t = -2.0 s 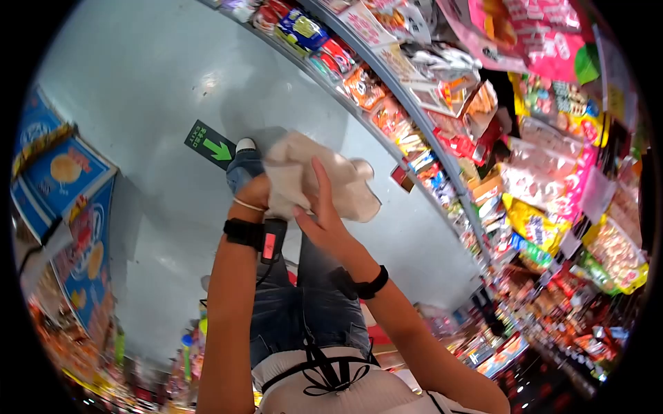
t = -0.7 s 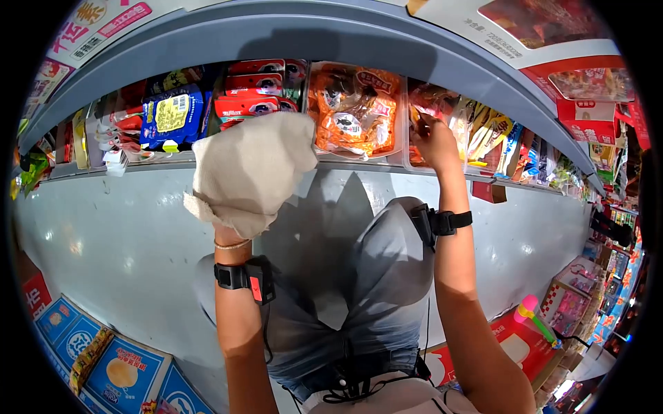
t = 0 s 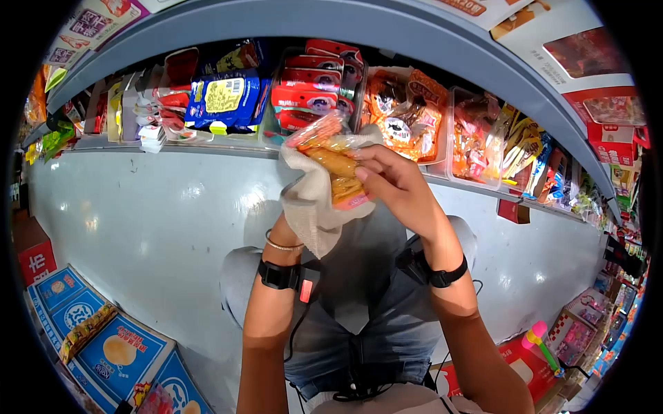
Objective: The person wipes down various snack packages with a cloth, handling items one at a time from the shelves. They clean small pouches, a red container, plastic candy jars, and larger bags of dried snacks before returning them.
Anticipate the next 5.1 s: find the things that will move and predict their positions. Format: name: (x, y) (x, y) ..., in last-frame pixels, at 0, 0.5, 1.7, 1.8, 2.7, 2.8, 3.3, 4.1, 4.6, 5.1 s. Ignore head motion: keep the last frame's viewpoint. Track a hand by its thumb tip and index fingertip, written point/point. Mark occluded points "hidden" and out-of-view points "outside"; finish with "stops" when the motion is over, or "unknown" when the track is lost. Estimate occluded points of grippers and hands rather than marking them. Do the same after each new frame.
beige cleaning cloth: (311, 202) (317, 186) (348, 186) (348, 186) (323, 194) (328, 179) (315, 167) (306, 171) (321, 179) (312, 164)
small clear pouch of yellow snack: (334, 160) (329, 148) (380, 145) (384, 145) (337, 172) (343, 170) (343, 176) (326, 167) (346, 172) (489, 134)
left hand: (344, 177)/(345, 152) (337, 180)/(343, 160) (353, 191)/(358, 171) (350, 186)/(360, 174) (311, 148)/(324, 153) (328, 155)/(330, 149) (327, 162)/(324, 149) (291, 141)/(309, 151) (314, 150)/(316, 165) (293, 156)/(298, 144)
right hand: (361, 173)/(353, 162) (339, 183)/(336, 180) (382, 154)/(381, 142) (384, 151)/(384, 139) (343, 185)/(346, 180) (350, 170)/(351, 167) (337, 162)/(337, 162) (327, 168)/(332, 161) (350, 181)/(352, 165) (503, 142)/(500, 136)

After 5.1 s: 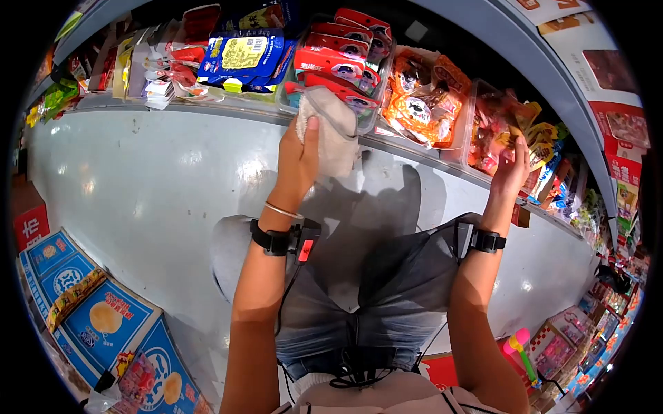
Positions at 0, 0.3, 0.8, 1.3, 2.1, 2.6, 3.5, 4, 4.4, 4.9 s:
beige cleaning cloth: (331, 129) (350, 127) (302, 151) (239, 139) (274, 125) (292, 132) (391, 153) (361, 140) (300, 134) (330, 150)
blue and teal snack pouch with red top: (337, 95) (337, 95) (337, 95) (323, 95) (333, 123) (395, 120) (396, 142) (367, 153) (322, 160) (350, 90)
left hand: (314, 118)/(318, 108) (344, 127)/(338, 106) (273, 127)/(271, 105) (204, 126)/(229, 118) (318, 141)/(306, 106) (260, 133)/(292, 131) (390, 162)/(351, 112) (340, 135)/(333, 117) (293, 130)/(285, 102) (313, 125)/(317, 94)
right hand: (521, 140)/(518, 133) (496, 124)/(504, 118) (362, 134)/(361, 108) (361, 99)/(356, 89) (354, 148)/(354, 124) (386, 146)/(385, 138) (394, 154)/(379, 143) (382, 140)/(363, 142) (346, 142)/(336, 165) (380, 107)/(350, 137)

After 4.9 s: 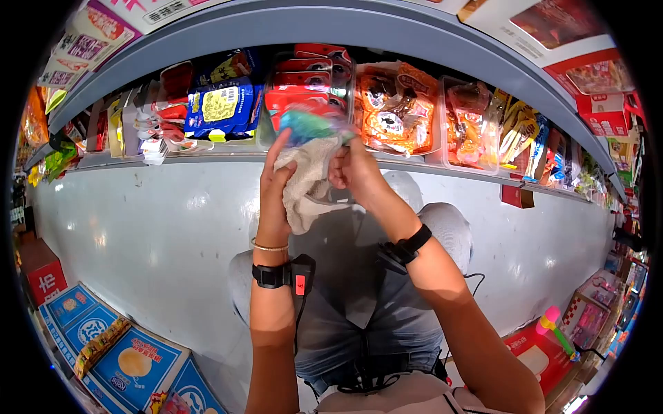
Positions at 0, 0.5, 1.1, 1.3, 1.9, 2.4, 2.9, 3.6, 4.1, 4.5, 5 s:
beige cleaning cloth: (308, 181) (278, 191) (281, 172) (323, 184) (359, 208) (305, 186) (316, 153) (311, 150) (295, 147) (319, 149) (305, 140)
blue and teal snack pouch with red top: (313, 124) (278, 138) stops
orange and clear dried fish pouch: (395, 109) (394, 111) (398, 133) (379, 192) (382, 220) (343, 162) (360, 150) (341, 158) (337, 162) (348, 152) (329, 183)
left hand: (288, 163)/(287, 133) (232, 178)/(239, 174) (262, 162)/(277, 139) (315, 174)/(325, 157) (365, 191)/(362, 171) (275, 164)/(283, 143) (318, 166)/(297, 135) (340, 166)/(315, 144) (313, 156)/(302, 143) (329, 172)/(316, 148) (305, 175)/(309, 151)
right hand: (348, 131)/(326, 165) (411, 118)/(413, 108) (403, 130)/(403, 122) (395, 161)/(401, 157) (381, 144)/(368, 143) (350, 172)/(353, 161) (368, 159)/(368, 142) (342, 185)/(343, 174) (331, 191)/(341, 180) (339, 176)/(344, 155) (326, 219)/(328, 197)

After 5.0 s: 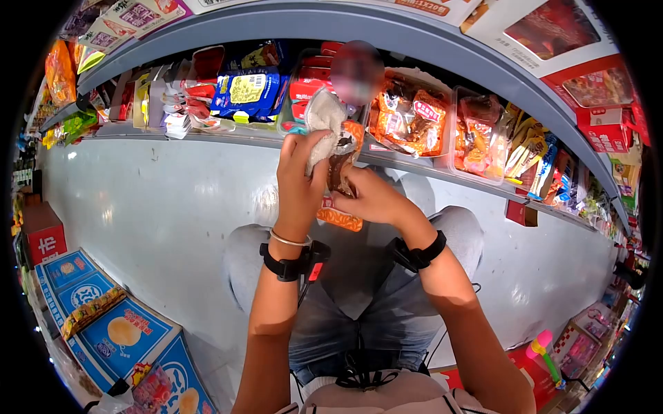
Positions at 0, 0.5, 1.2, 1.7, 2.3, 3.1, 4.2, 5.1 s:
beige cleaning cloth: (323, 126) (336, 137) (322, 128) (312, 127) (300, 125) (327, 142) (353, 173) (332, 175)
orange and clear dried fish pouch: (341, 171) (336, 170) (327, 161) (332, 162) (328, 159) (343, 180) (386, 138) (362, 153)
left hand: (320, 158)/(326, 136) (324, 168)/(333, 150) (317, 152)/(322, 136) unknown
right hand: (333, 202)/(338, 182) (334, 188)/(338, 182) (326, 185)/(335, 180) (326, 185)/(333, 169) (329, 186)/(336, 172) (336, 196)/(345, 187) (373, 143)/(378, 157) (376, 137)/(356, 135)

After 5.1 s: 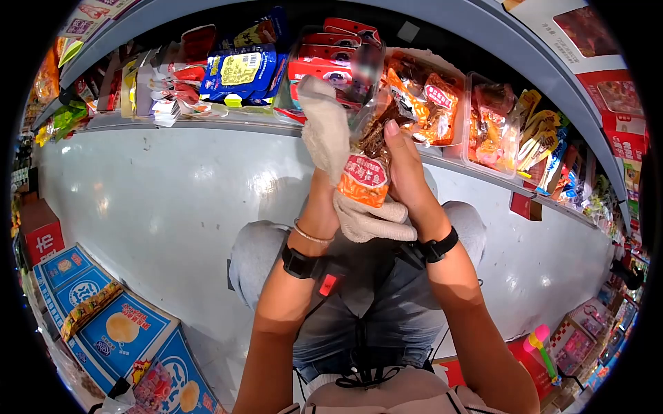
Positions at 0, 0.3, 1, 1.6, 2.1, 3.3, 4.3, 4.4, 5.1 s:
beige cleaning cloth: (337, 166) (334, 175) (351, 163) (358, 132) (241, 152) (282, 136) (277, 115) (279, 116) (287, 120)
blue and teal snack pouch with red top: (295, 110) (295, 110) (295, 110) (295, 110) (327, 112) (323, 146) (340, 127) (342, 128) (351, 132)
orange and clear dried fish pouch: (377, 143) (386, 134) (392, 132) (413, 115) (420, 105) stops
left hand: (328, 152)/(351, 140) (302, 158)/(327, 140) (361, 162)/(358, 142) (374, 159)/(375, 149) (206, 140)/(220, 118) (325, 157)/(289, 105) (299, 117)/(296, 105) (303, 117)/(295, 103) (314, 133)/(308, 123)
right hand: (388, 123)/(363, 120) (414, 113)/(389, 104) (372, 140)/(369, 134) (400, 114)/(387, 116) (355, 121)/(358, 104) (362, 99)/(367, 93) (350, 118)/(346, 108) (355, 120)/(347, 110) (362, 130)/(359, 119)

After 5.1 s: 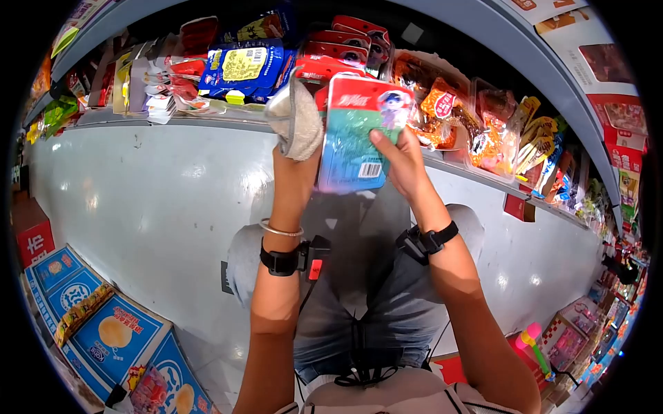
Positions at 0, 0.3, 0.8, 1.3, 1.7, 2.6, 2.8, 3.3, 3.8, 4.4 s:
beige cleaning cloth: (295, 120) (336, 136) (306, 118) (304, 120) (286, 127) (297, 122) (290, 183) (287, 187) (290, 155) (295, 127)
blue and teal snack pouch with red top: (362, 135) (405, 121) (380, 114) (369, 116) (392, 120) (373, 127) (423, 97) (359, 60) (327, 79) (336, 83)
orange and clear dried fish pouch: (448, 116) (448, 116) (448, 116) (448, 116) (448, 116) (448, 116) (448, 116) (448, 116) (448, 116) (447, 93)
left hand: (325, 135)/(317, 123) (353, 156)/(351, 138) (337, 130)/(333, 122) (322, 131)/(306, 114) (307, 142)/(298, 122) (342, 131)/(337, 116) (268, 153)/(297, 180) (222, 162)/(261, 143) (231, 139)/(269, 120) (261, 99)/(278, 115)
right hand: (374, 133)/(370, 122) (433, 119)/(426, 107) (384, 122)/(394, 108) (375, 121)/(383, 104) (394, 132)/(404, 116) (399, 115)/(392, 100) (462, 87)/(449, 82) (382, 81)/(383, 70) (347, 105)/(353, 84) (449, 113)/(463, 95)

